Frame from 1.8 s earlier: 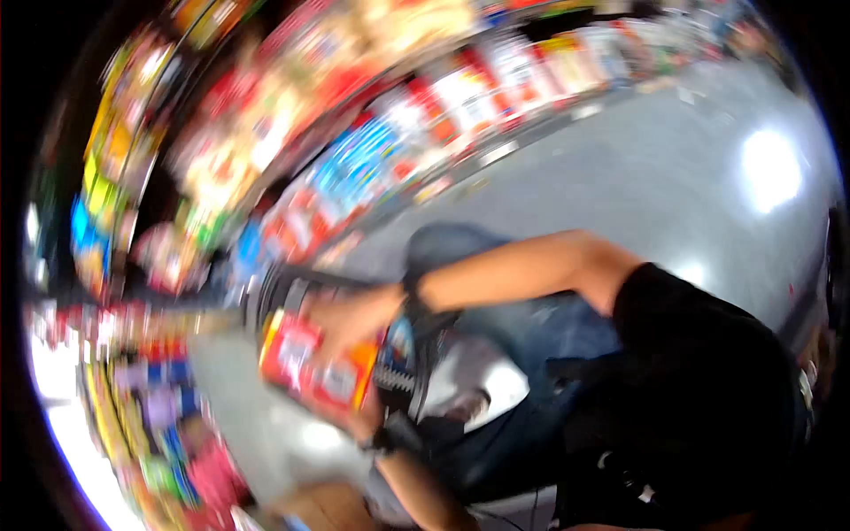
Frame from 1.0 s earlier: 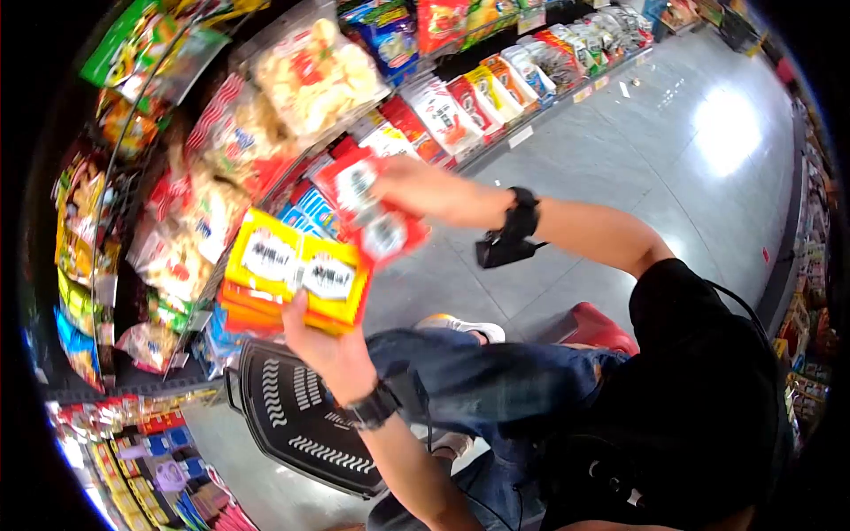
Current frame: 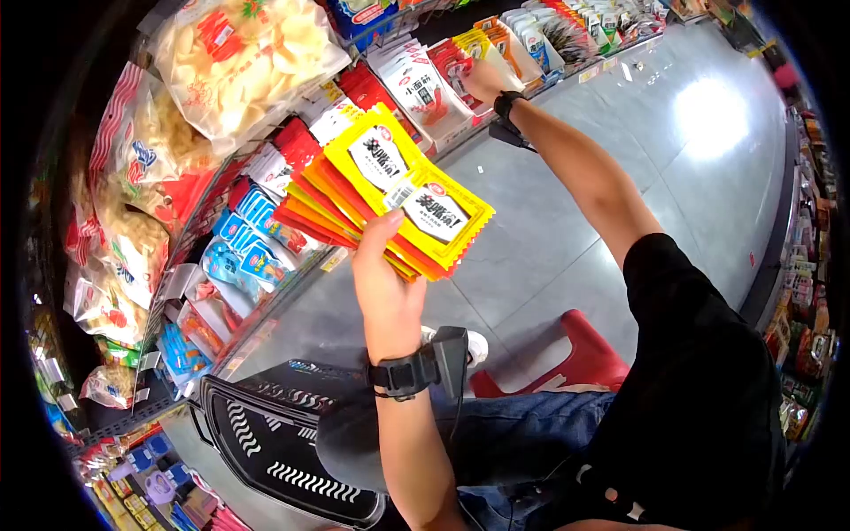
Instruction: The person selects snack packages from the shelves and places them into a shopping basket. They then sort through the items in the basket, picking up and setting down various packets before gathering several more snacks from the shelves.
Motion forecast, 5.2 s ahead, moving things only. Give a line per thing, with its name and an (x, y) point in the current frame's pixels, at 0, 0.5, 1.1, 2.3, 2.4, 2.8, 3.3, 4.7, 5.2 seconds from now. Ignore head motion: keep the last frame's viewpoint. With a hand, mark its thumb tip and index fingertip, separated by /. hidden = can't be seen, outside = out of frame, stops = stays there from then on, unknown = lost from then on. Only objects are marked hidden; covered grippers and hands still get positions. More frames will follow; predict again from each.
stack of red, yellow and orange snack packets: (375, 208) (370, 216) (402, 221) (391, 205) (385, 207) (387, 207) (391, 202) (410, 208) (409, 213)
yellow snack packet: (408, 189) (404, 199) (451, 185) (475, 59) stops
red snack packet: hidden hidden (454, 239) (432, 204) (425, 206) (442, 174) (457, 79) stops
orange snack packet: hidden hidden hidden hidden hidden (407, 214) (405, 215) (525, 65) (507, 44)
left hand: (393, 216)/(386, 187) (391, 227)/(382, 195) (434, 222)/(409, 193) (427, 210)/(407, 189) (421, 214)/(398, 193) (424, 215)/(403, 185) (426, 207)/(416, 179) (444, 221)/(425, 183) (449, 225)/(432, 186)
right hand: (458, 72)/(464, 74) (453, 71)/(461, 79) (460, 181)/(452, 179) (458, 78)/(468, 67) (447, 135)/(441, 126) (447, 166)/(438, 158) (468, 75)/(471, 77) (534, 63)/(531, 64) (516, 56)/(524, 56)

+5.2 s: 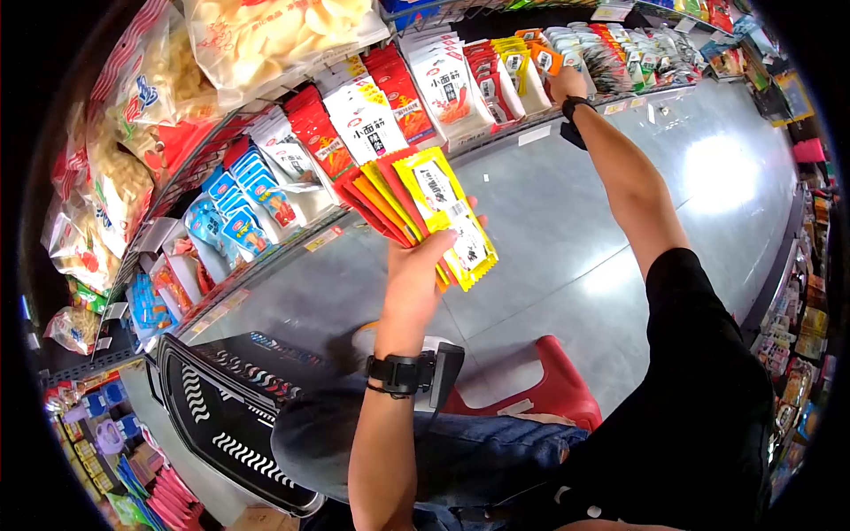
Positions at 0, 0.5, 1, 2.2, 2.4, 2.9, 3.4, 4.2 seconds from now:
stack of red, yellow and orange snack packets: (414, 212) (396, 211) (398, 216) (394, 208) (383, 203) (385, 213) (422, 204) (417, 185)
yellow snack packet: (449, 216) (416, 218) (436, 221) (513, 58) (503, 68) stops
red snack packet: hidden hidden (416, 223) (421, 205) (408, 197) (464, 150) (486, 74) (485, 83)
yellow snack packet: hidden hidden hidden hidden hidden (403, 211) (443, 215) (445, 193)
left hand: (455, 235)/(443, 188) (438, 227)/(426, 182) (437, 221)/(422, 192) (435, 216)/(430, 177) (426, 210)/(412, 178) (429, 213)/(413, 188) (446, 201)/(456, 187) (452, 199)/(447, 180)
right hand: (551, 73)/(558, 76) (542, 77)/(541, 75) (448, 213)/(438, 197) (509, 68)/(511, 75) (501, 96)/(495, 98) (474, 132)/(475, 142) (485, 78)/(492, 81) (483, 121)/(461, 133)

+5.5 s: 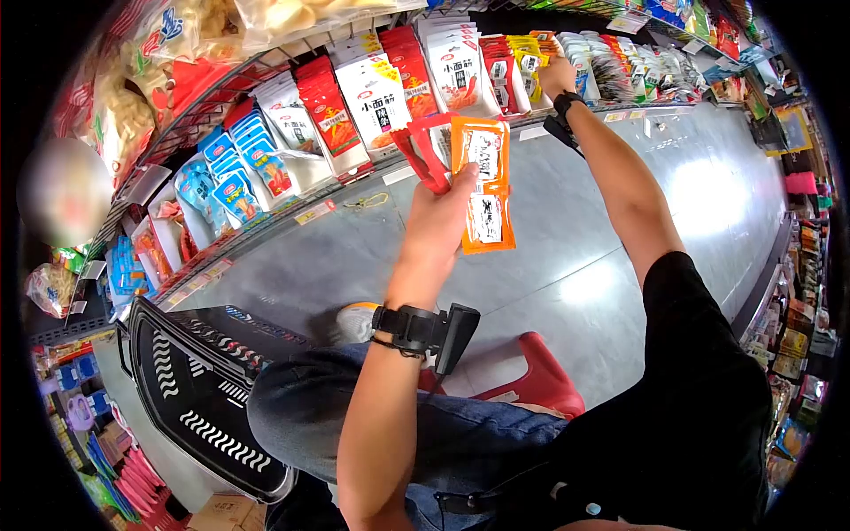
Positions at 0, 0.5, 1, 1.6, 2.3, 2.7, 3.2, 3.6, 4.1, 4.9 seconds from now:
stack of red, yellow and orange snack packets: (449, 162) (419, 155) (410, 162) (418, 167) (464, 166) (475, 183) (516, 71) (516, 76) hidden hidden
orange snack packet: (483, 183) (469, 181) (567, 82) (557, 73) (549, 51) (554, 60) (554, 60) hidden hidden hidden
left hand: (472, 165)/(479, 157) (461, 164)/(446, 148) (440, 161)/(432, 158) (445, 169)/(448, 171) (466, 175)/(471, 163) (496, 215)/(491, 186) (437, 200)/(421, 193) (469, 225)/(461, 220) (486, 255)/(482, 251) outside
right hand: (534, 62)/(544, 65) (492, 127)/(483, 145) (567, 82)/(569, 77) (556, 71)/(565, 75) (538, 77)/(541, 69) (480, 181)/(465, 189) (521, 67)/(523, 62) (519, 81)/(523, 78) (519, 75)/(521, 69) (207, 436)/(202, 426)

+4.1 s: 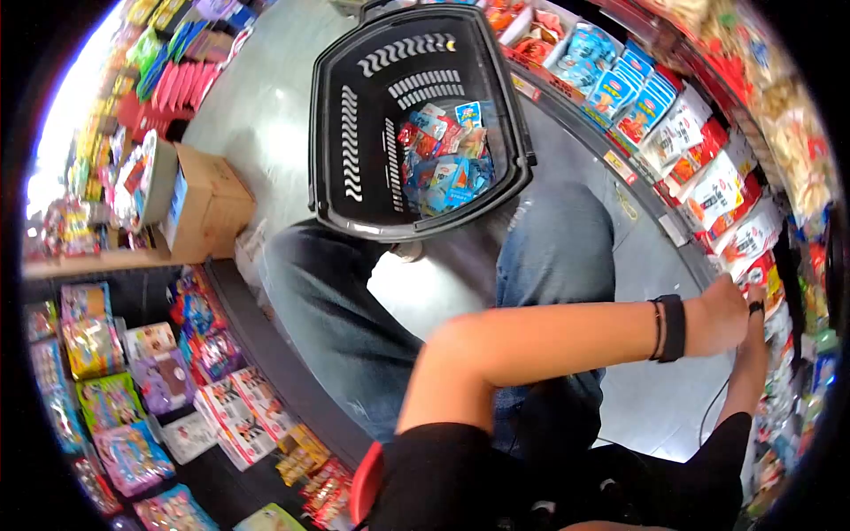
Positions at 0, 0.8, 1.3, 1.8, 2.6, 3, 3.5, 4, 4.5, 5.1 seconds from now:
orange snack packet: hidden (470, 201) (470, 201) (470, 201) (470, 201) (470, 201) (470, 201) (478, 224) (485, 247) (522, 259)
black shopping basket: (418, 122) (418, 122) (418, 122) (406, 157) (446, 205) (446, 205) (446, 205) (446, 205) (444, 221) (437, 163)
left hand: (719, 327)/(718, 324) (284, 264)/(381, 321) (239, 326)/(346, 295) (254, 348)/(325, 381) (255, 406)/(350, 492) (299, 391)/(405, 469) (483, 367)/(485, 397) (492, 336)/(487, 319) (493, 328)/(492, 310) (453, 194)/(459, 171)
right hand: (750, 285)/(753, 285) (421, 125)/(422, 116) (425, 166)/(426, 161) (386, 209)/(407, 215) (407, 163)/(415, 168) (428, 178)/(439, 180) (431, 186)/(441, 181) (510, 245)/(515, 240) (496, 237)/(475, 231) (422, 163)/(422, 149)

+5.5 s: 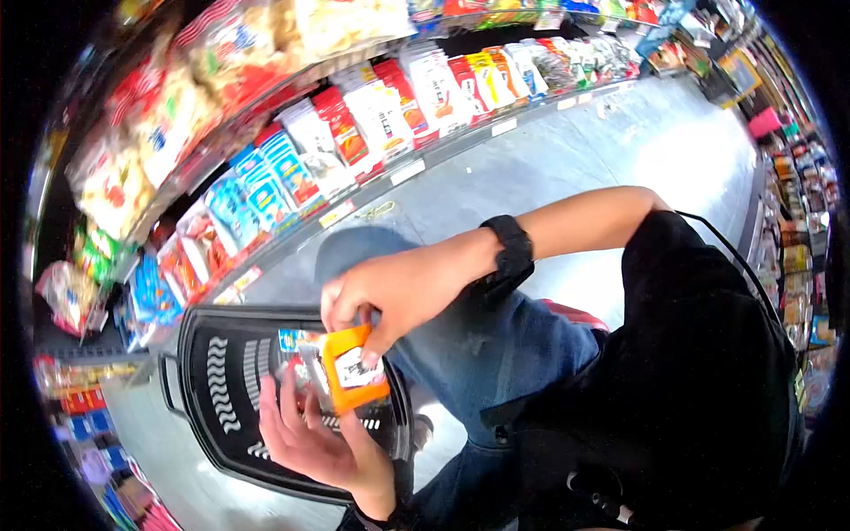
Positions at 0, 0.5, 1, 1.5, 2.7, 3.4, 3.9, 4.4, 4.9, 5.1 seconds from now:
orange snack packet: (355, 368) (527, 67) (506, 69) hidden hidden hidden hidden hidden hidden hidden
blue snack packets with orange stick picture: (371, 352) (371, 352) (371, 352) (371, 352) (371, 352) (371, 352) (366, 370) (263, 375) (282, 389) (273, 386)
blue snack packet with orange picture: hidden hidden hidden hidden hidden hidden hidden (242, 458) (225, 462) (220, 466)
left hand: (338, 408)/(258, 402) (305, 385)/(295, 379) (295, 412)/(288, 408) (296, 418)/(295, 411) (248, 462)/(245, 462) (255, 451)/(250, 448) (260, 457)/(262, 453) (202, 456)/(216, 439) (237, 459)/(223, 450) (220, 455)/(220, 455)
right hand: (361, 353)/(348, 338) (529, 66)/(530, 63) (515, 76)/(514, 75) (504, 85)/(506, 84) (342, 371)/(325, 378) (339, 388)/(331, 390) (351, 380)/(342, 389) (236, 446)/(219, 436) (240, 439)/(226, 433) (236, 437)/(225, 431)

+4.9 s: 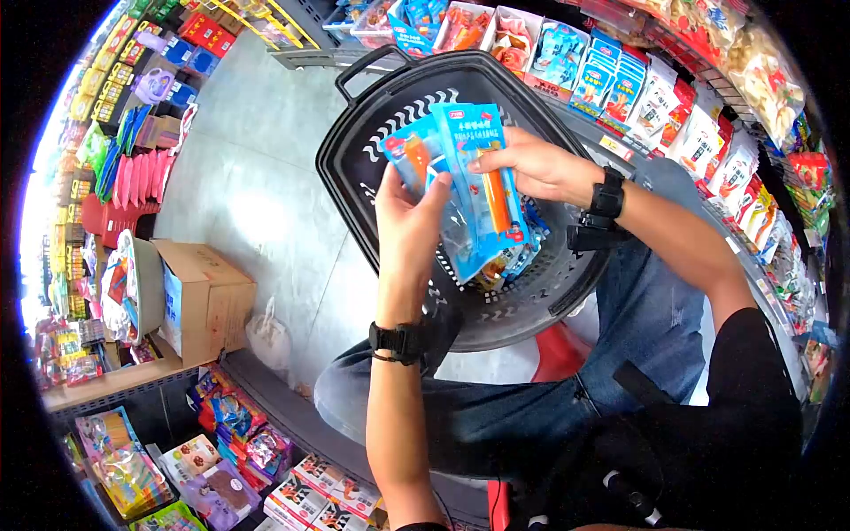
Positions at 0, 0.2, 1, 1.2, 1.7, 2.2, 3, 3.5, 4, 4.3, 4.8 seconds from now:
blue snack packets with orange stick picture: (481, 183) (471, 166) (473, 159) (467, 163) (454, 168) (468, 130) (503, 146) (475, 179) (478, 159) (496, 159) (532, 150)
blue snack packet with orange picture: (417, 159) (388, 157) (401, 182) (407, 196) (371, 195) (419, 201) (453, 189) hidden hidden hidden hidden
blue snack packet with white border: (449, 212) (435, 199) (432, 183) (426, 200) (398, 194) (427, 177) hidden hidden (489, 112) (502, 97) (514, 50)
left hand: (445, 172)/(429, 151) (411, 150)/(404, 151) (392, 155)/(418, 166) (411, 154)/(428, 161) (384, 165)/(377, 163) (405, 159)/(404, 158) (436, 148)/(448, 150) (427, 151)/(432, 145) (430, 129)/(443, 123) (457, 130)/(462, 118) (488, 118)/(485, 103)
right hand: (472, 165)/(454, 146) (467, 159)/(450, 143) (477, 192)/(467, 172) (471, 207)/(460, 203) (455, 167)/(444, 153) (473, 136)/(478, 120) (473, 122)/(464, 118) (477, 141)/(463, 113) (500, 108)/(503, 116) (522, 108)/(512, 97) (549, 59)/(541, 60)

